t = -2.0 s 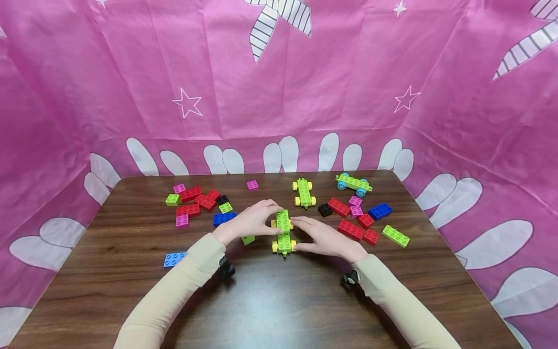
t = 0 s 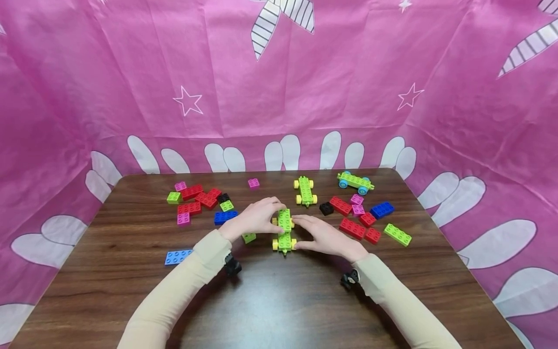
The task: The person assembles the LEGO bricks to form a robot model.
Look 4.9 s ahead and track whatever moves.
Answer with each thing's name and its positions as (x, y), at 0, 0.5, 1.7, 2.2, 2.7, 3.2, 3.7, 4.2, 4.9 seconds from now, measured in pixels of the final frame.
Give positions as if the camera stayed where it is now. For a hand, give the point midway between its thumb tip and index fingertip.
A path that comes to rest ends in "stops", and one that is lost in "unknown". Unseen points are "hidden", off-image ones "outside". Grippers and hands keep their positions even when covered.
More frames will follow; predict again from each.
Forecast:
left hand: (291, 223) (291, 222) (287, 221) (287, 222) (287, 221) (287, 220) (287, 221) (284, 220) (254, 194)

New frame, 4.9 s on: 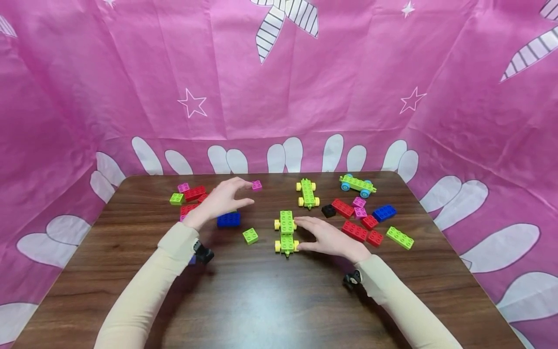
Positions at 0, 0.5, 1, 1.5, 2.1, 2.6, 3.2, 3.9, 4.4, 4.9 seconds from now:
small red square brick: (218, 195) (218, 195) (218, 195) (218, 195) (221, 194) (222, 192) (222, 191) (223, 189) (227, 182) (234, 189)
left hand: (257, 195) (222, 185) (222, 192) (224, 193) (222, 194) (223, 192) (222, 192) (224, 190) (228, 185) (235, 191)

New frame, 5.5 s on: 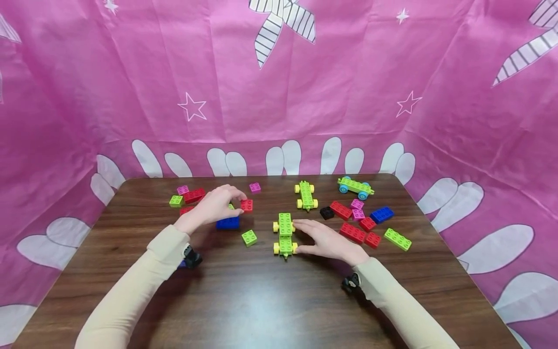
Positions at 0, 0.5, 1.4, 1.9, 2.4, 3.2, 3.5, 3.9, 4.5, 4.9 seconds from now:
small red square brick: (247, 206) (261, 211) (275, 210) (280, 211) (283, 212) stops
left hand: (248, 208) (263, 214) (278, 213) (283, 214) (286, 214) stops

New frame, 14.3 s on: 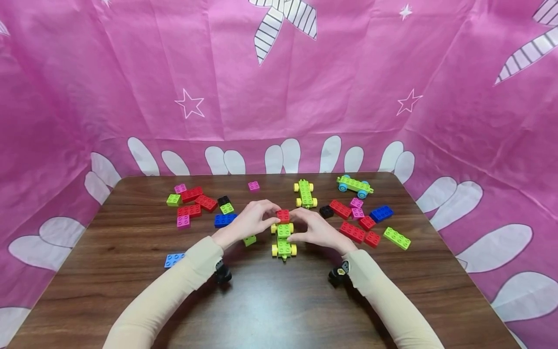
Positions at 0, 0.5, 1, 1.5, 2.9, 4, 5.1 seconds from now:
lime green car base with yellow wheels: (284, 243) (284, 243) (283, 244) (283, 244) (278, 232) stops
lime green rectangular brick: (283, 229) (283, 229) (283, 229) (283, 229) (278, 218) stops
small red square brick: (282, 215) (283, 215) (283, 215) (283, 215) (277, 206) (277, 205) (277, 201)
lime green car base with yellow wheels: (305, 194) (305, 194) (305, 194) (305, 194) (305, 209) (306, 219) (308, 232)
left hand: (285, 218) (285, 218) (285, 218) (285, 218) (280, 208) stops
right hand: (291, 232) (291, 232) (298, 229) (313, 209) (311, 225) (314, 221) (319, 233)

